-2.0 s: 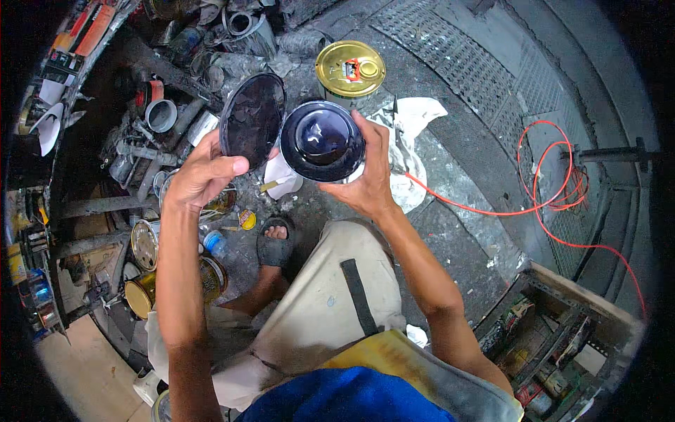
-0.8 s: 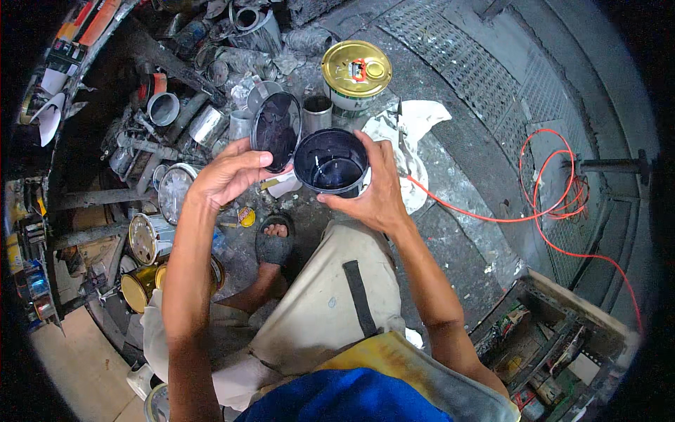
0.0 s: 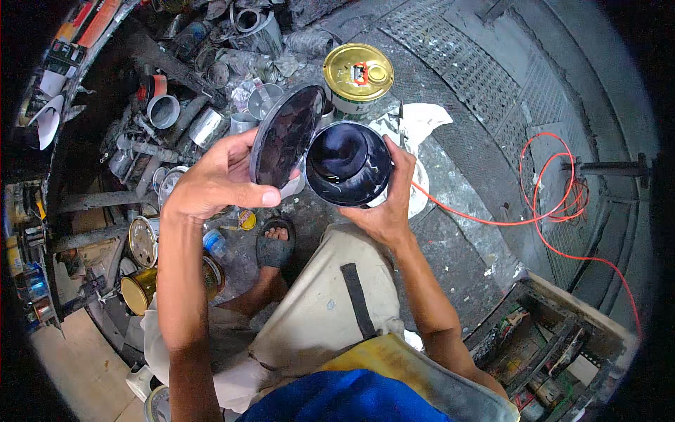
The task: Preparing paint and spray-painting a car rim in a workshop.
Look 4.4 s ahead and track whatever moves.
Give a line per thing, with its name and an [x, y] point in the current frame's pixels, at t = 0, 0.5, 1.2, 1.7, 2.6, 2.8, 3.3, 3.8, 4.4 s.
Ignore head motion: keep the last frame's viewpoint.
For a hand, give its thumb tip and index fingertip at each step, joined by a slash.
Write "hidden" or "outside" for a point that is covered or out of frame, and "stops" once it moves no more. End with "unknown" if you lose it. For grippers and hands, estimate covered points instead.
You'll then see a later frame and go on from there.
dark plastic paint tub: [348, 165] [349, 163] [341, 166] [342, 175] [334, 169] [327, 167] [315, 163] [216, 190] [151, 228]
translucent lid with yellow cap: [287, 137] [282, 135] [283, 130] [295, 154] [294, 153] [283, 152] [296, 149] [192, 183] [135, 215]
left hand: [279, 203]/[295, 142] [270, 205]/[290, 136] [275, 188]/[290, 140] [295, 188]/[304, 158] [272, 232]/[288, 129] [265, 226]/[283, 127] [297, 215]/[250, 115] [220, 255]/[159, 166] [144, 257]/[109, 201]
right hand: [336, 203]/[387, 138] [336, 201]/[394, 137] [335, 207]/[381, 138] [345, 210]/[363, 151] [322, 207]/[371, 140] [318, 206]/[364, 135] [286, 206]/[320, 123] [210, 243]/[199, 152] [158, 280]/[102, 202]

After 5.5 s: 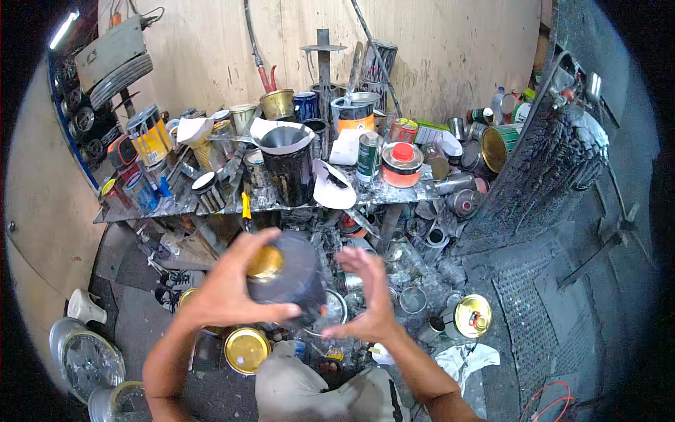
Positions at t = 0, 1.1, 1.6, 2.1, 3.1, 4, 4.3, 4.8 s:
dark plastic paint tub: [295, 287] [304, 99] [307, 114] stops
translucent lid with yellow cap: [281, 269] [300, 87] [304, 104] stops
left hand: [290, 316]/[271, 234] [307, 112]/[287, 96] [311, 128]/[290, 121] [262, 129]/[256, 115] [231, 194]/[256, 186] [290, 367]/[258, 324] [293, 356]/[247, 322] [305, 348]/[250, 327]
right hand: [322, 320]/[354, 255] [389, 222]/[401, 231] [391, 225]/[403, 232] [385, 229]/[399, 233] [383, 226]/[400, 232] [390, 235]/[391, 230] [389, 299]/[387, 294] [384, 360]/[383, 360]

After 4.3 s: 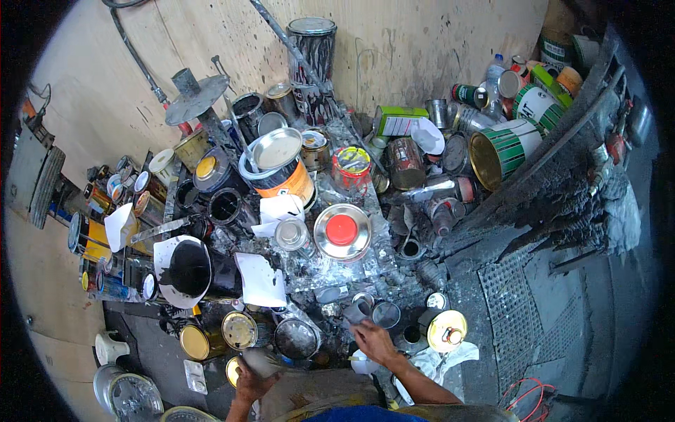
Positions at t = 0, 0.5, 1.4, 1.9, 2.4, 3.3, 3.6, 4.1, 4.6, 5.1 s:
left hand: [279, 381]/[236, 356] [286, 379]/[239, 363] [291, 370]/[249, 359] [298, 383]/[257, 365] [296, 417]/[253, 396] outside outside/[271, 421] outside/[264, 418] outside outside/[254, 419]
right hand: [354, 334]/[353, 328] [366, 361]/[366, 358] [376, 338]/[378, 341] [372, 343]/[370, 343] [358, 367]/[358, 363] [352, 387]/[351, 385] [362, 383]/[360, 380] [359, 377]/[360, 375] [358, 381]/[358, 377] [387, 376]/[391, 370]

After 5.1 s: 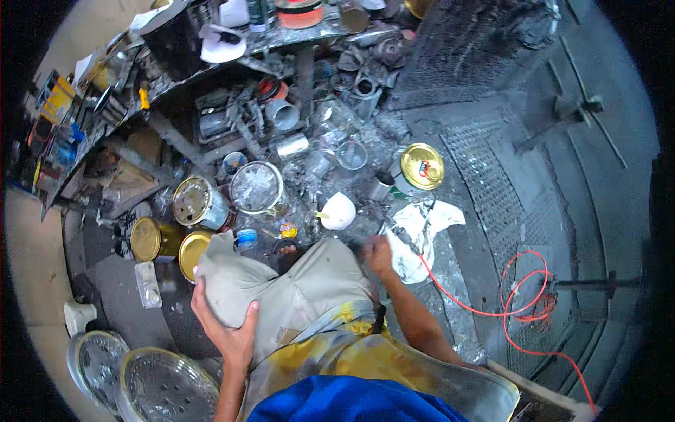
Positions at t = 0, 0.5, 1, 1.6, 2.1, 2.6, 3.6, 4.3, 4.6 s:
spray gun with metal cup: [379, 190] [370, 194] [370, 206] [373, 208] [371, 208] [386, 207] hidden hidden hidden
red air hose: [501, 314] [502, 303] [500, 318] [500, 322] [488, 322] [498, 318] hidden hidden hidden
left hand: [248, 309]/[197, 284] [245, 315]/[192, 289] [244, 311]/[190, 286] [244, 311]/[191, 286] [240, 306]/[187, 283] [262, 277]/[250, 240] [593, 287]/[576, 317] unknown
right hand: [364, 246]/[367, 238] [372, 219]/[380, 218] [367, 226]/[372, 234] [363, 228]/[365, 233] [361, 228]/[361, 232] [374, 235]/[374, 236] [584, 394]/[584, 368] unknown

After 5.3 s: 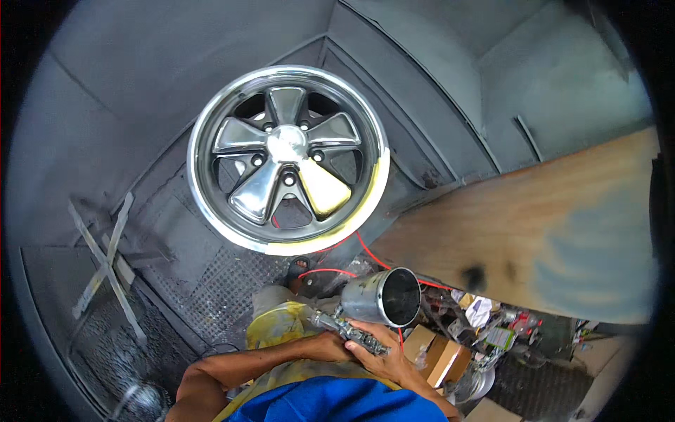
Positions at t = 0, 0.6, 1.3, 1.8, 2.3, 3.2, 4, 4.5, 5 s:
spray gun with metal cup: [359, 308] [441, 299] [432, 304] [394, 265] [397, 264] [413, 257] [413, 260] [431, 260] [427, 265]
red air hose: [332, 271] [368, 297] [371, 287] [351, 248] [348, 248] [375, 276] [354, 245] [377, 270] [360, 252]
left hand: [357, 359]/[364, 348] [386, 346]/[391, 346] [341, 278]/[340, 263] [313, 277]/[328, 227] [319, 280]/[335, 223] [329, 282]/[341, 212] [320, 289]/[331, 219] [357, 190]/[359, 152] [343, 196]/[362, 175]
right hand: [347, 346]/[351, 322] [416, 307]/[426, 299] [409, 328]/[418, 315] [363, 299]/[378, 274] [370, 297]/[384, 276] [386, 290]/[400, 271] [387, 293]/[400, 272] [402, 292]/[415, 274] [398, 297]/[411, 279]

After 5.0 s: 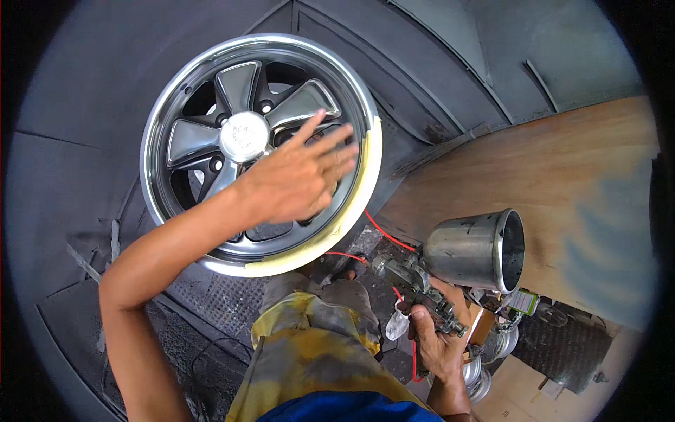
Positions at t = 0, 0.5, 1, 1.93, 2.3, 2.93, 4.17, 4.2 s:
spray gun with metal cup: [443, 266] [426, 257] [421, 236] [416, 242] [411, 248] [423, 244] stops
red air hose: [356, 257] [346, 252] [384, 277] [387, 282] [378, 236] [389, 285] stops
left hand: [326, 186]/[347, 154] [289, 305]/[294, 279] [390, 333]/[389, 316] [398, 336]/[405, 319] [396, 337]/[401, 318] [396, 334]/[401, 319] [351, 329]/[348, 309] [336, 322]/[330, 302]
right hand: [409, 310]/[423, 283] [391, 314]/[410, 277] [391, 287]/[408, 253] [387, 297]/[405, 259] [382, 307]/[399, 266] [392, 297]/[411, 261] [401, 299]/[417, 270] [402, 299]/[417, 270]

